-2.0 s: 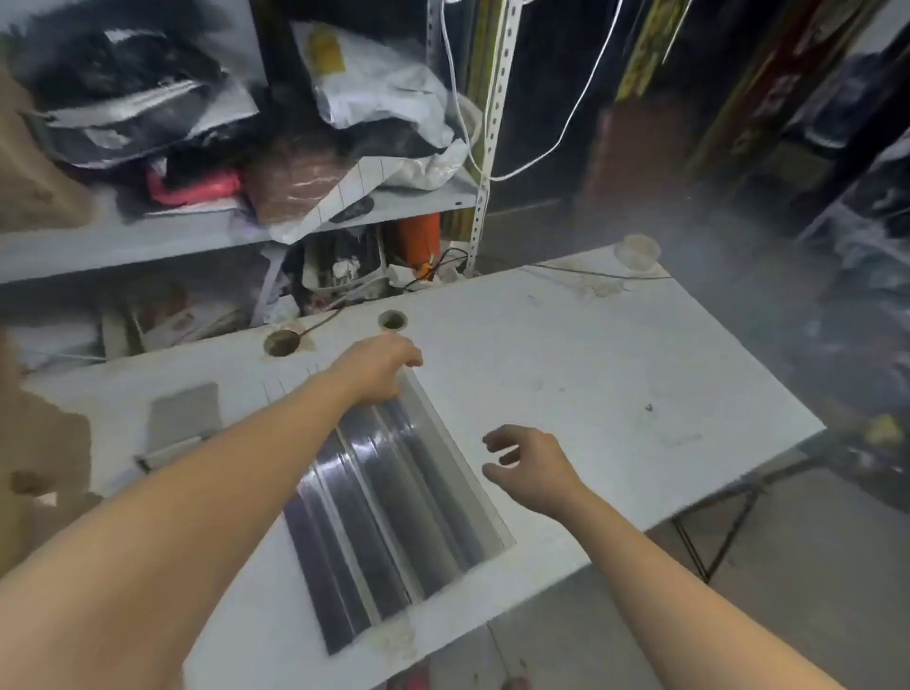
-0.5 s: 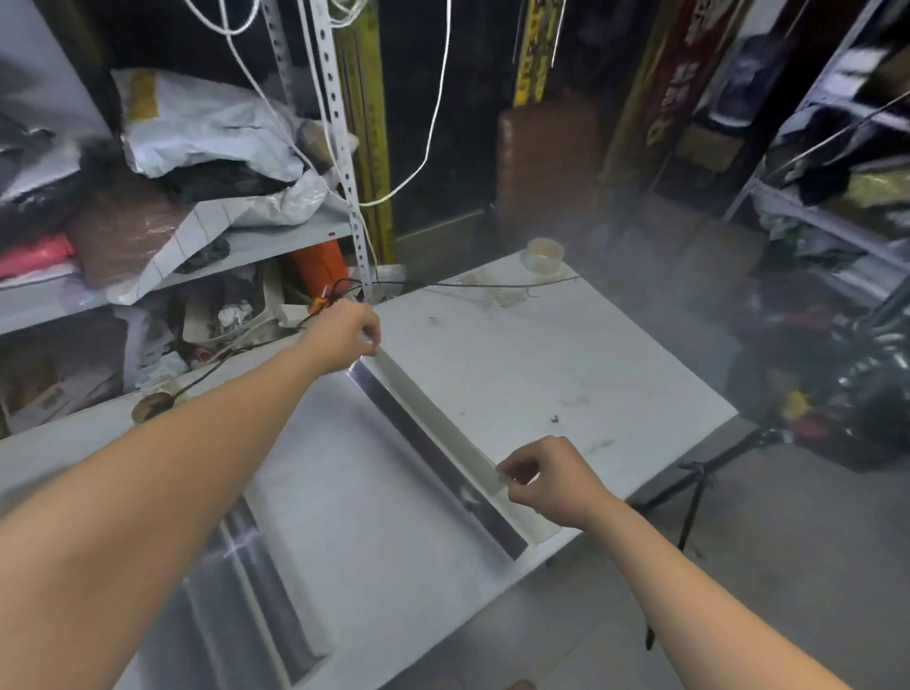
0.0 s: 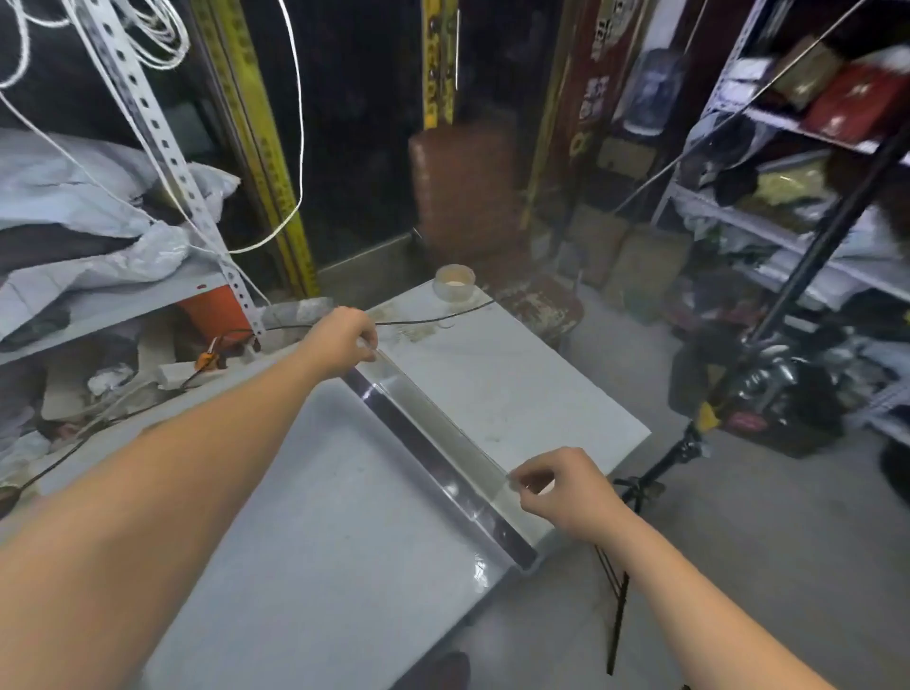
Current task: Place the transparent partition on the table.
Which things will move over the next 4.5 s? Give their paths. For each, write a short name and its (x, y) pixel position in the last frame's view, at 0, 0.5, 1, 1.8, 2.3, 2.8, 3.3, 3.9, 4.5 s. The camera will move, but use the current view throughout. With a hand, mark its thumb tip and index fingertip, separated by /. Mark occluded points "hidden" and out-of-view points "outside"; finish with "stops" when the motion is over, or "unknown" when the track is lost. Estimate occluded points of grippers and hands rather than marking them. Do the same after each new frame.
transparent partition with black strip: (444, 450) (489, 412) (491, 388) stops
left hand: (373, 354)/(372, 348) (437, 336)/(436, 331) (445, 312)/(443, 308) (448, 311)/(454, 292) (441, 313)/(445, 296) (370, 347)/(364, 322) (9, 588)/outside outside outside
right hand: (525, 492)/(509, 484) (544, 433)/(538, 440) (541, 406)/(538, 411) (547, 416)/(539, 402) (546, 414)/(545, 391) (513, 417)/(504, 379) (310, 523)/(281, 457) outside outside/(81, 650)

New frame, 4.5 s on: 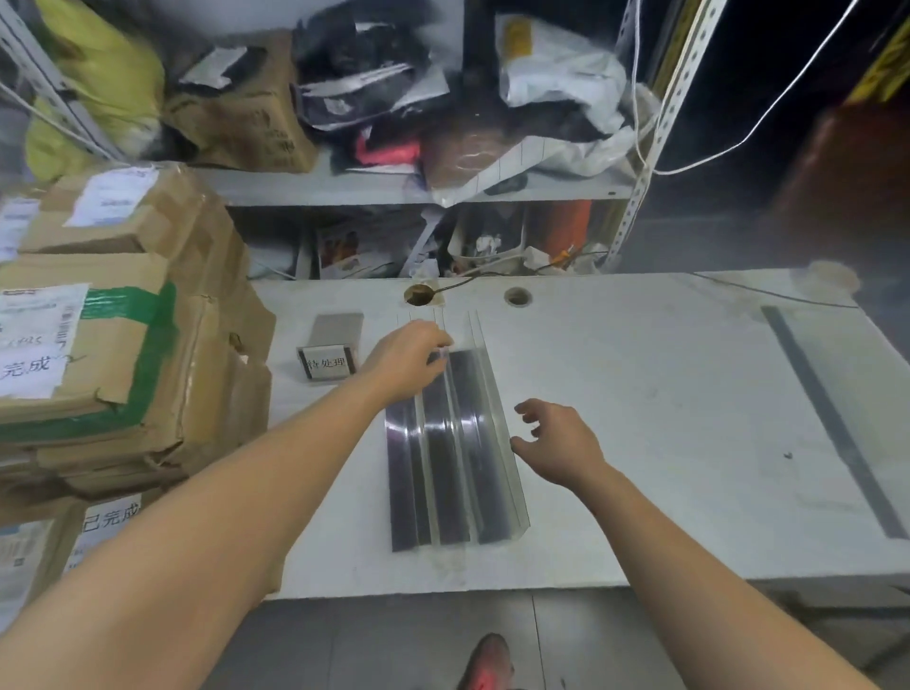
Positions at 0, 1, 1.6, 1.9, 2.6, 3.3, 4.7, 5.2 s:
transparent partition with black strip: (486, 438) (498, 431) (659, 453) (701, 452) (719, 405) stops
left hand: (442, 355)/(446, 344) (475, 321)/(478, 325) (634, 320)/(640, 321) (685, 320)/(689, 318) (714, 292)/(715, 291) (709, 298)/(731, 278) (452, 368)/(442, 334) (410, 358)/(414, 344)
right hand: (512, 436)/(516, 407) (539, 455)/(527, 439) (765, 536)/(736, 520) (819, 537)/(792, 523) (809, 452)/(786, 440) (792, 442)/(787, 420) (593, 403)/(579, 354) (468, 410)/(471, 377)

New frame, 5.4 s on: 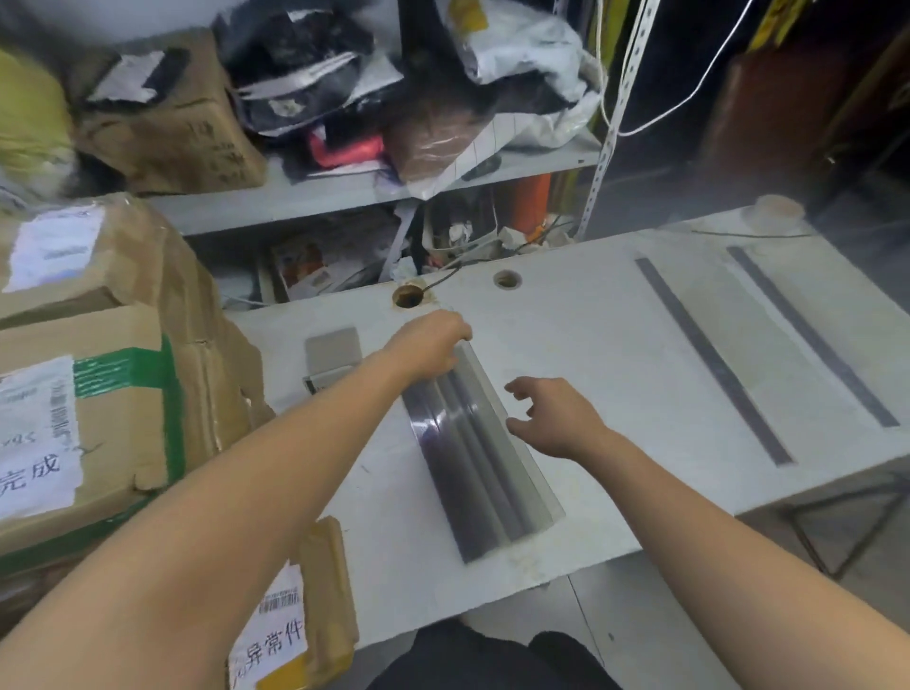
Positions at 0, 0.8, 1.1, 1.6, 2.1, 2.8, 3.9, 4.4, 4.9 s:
transparent partition with black strip: (495, 438) (503, 441) (529, 427) (597, 418) (613, 390) stops
left hand: (455, 348)/(471, 331) (469, 349)/(473, 348) (487, 332)/(488, 331) (547, 306)/(552, 303) (577, 277)/(579, 274) (584, 276)/(586, 271) (552, 275)/(558, 248) (443, 362)/(441, 330) (405, 406)/(392, 374)
right hand: (507, 417)/(505, 386) (539, 430)/(529, 422) (580, 435)/(568, 428) (680, 456)/(656, 443) (689, 427)/(670, 416) (687, 431)/(665, 417) (676, 412)/(672, 378) (588, 411)/(575, 362) (497, 443)/(486, 400)

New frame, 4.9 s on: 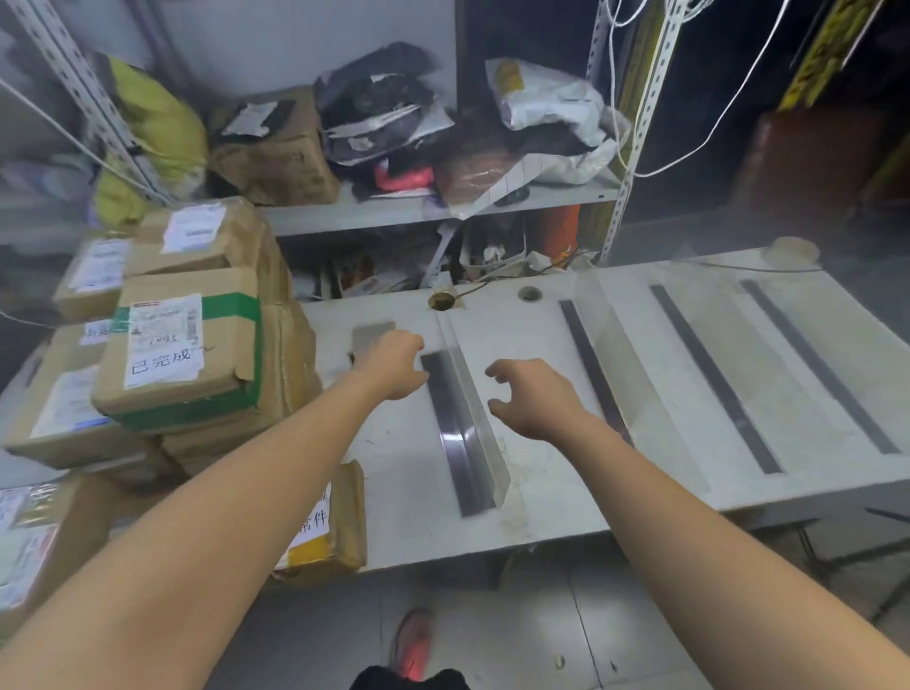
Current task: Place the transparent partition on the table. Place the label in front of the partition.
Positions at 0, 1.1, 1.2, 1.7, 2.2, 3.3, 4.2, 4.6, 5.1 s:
transparent partition with black strip: (466, 424) (473, 399) (478, 396) (486, 397) stops
label stand reading 待处理: hidden (383, 370) (383, 370) (383, 370) (383, 370) (383, 370) (381, 365) (380, 361) (357, 315)
left hand: (424, 366)/(418, 343) (447, 305)/(448, 304) (456, 299)/(456, 296) (476, 294)/(476, 293) (476, 293)/(478, 291) (413, 331)/(406, 311) (364, 358)/(365, 344) (360, 350)/(363, 347) (340, 302)/(341, 295)
right hand: (491, 393)/(487, 362) (505, 412)/(500, 408) (509, 411)/(503, 407) (516, 419)/(511, 415) (504, 420)/(509, 411) (514, 366)/(507, 344) (414, 343)/(406, 332) (407, 344)/(401, 337) (387, 350)/(382, 342)

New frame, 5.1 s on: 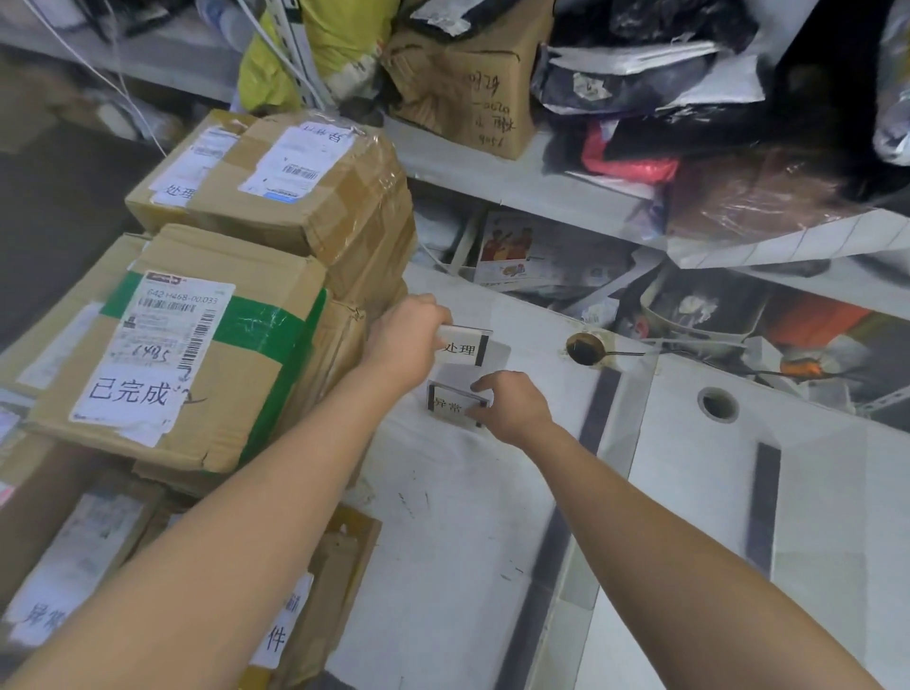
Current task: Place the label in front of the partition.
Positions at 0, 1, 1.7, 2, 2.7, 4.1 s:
label stand reading 待处理: (456, 346) (518, 291) (560, 358) (556, 370) (556, 379) (556, 379)
label stand reading 异常件: (456, 405) (586, 385) (714, 408) (728, 411) (858, 470) outside
left hand: (438, 330)/(446, 316) (508, 294)/(514, 272) (553, 354)/(563, 349) (553, 364)/(561, 354) (594, 344)/(597, 315) outside
right hand: (473, 405)/(474, 385) (603, 380)/(604, 364) (734, 408)/(732, 396) (751, 413)/(748, 398) (873, 465)/(866, 445) outside

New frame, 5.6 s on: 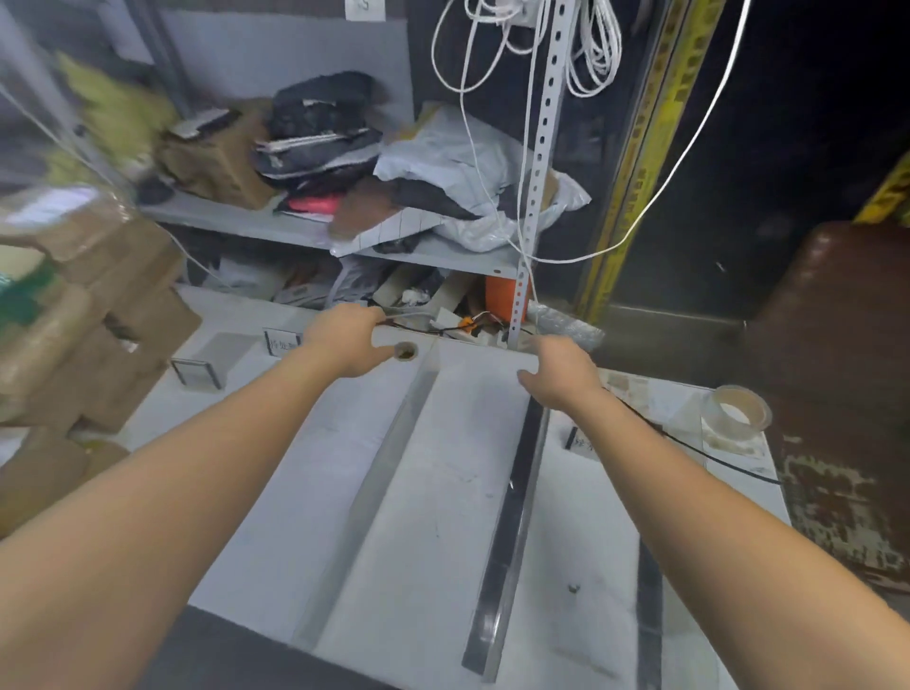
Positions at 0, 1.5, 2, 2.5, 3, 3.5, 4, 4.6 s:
label stand reading 已完成: (196, 374) (196, 374) (192, 373) (164, 334) (173, 331) (353, 361) (452, 388) (469, 395)
label stand reading 处理中: hidden hidden hidden hidden (131, 304) (241, 334) (328, 355) (375, 361)
left hand: (396, 347)/(383, 318) (140, 380)/(142, 360) (150, 373)/(154, 351) (113, 320)/(130, 311) (120, 320)/(131, 305) (230, 337)/(230, 326) (321, 351)/(322, 342) (368, 358)/(369, 351)
right hand: (519, 369)/(527, 350) (194, 369)/(203, 352) (198, 366)/(198, 372) (159, 320)/(160, 320) (156, 323)/(165, 312) (345, 358)/(345, 354) (450, 379)/(452, 380) (472, 388)/(473, 387)

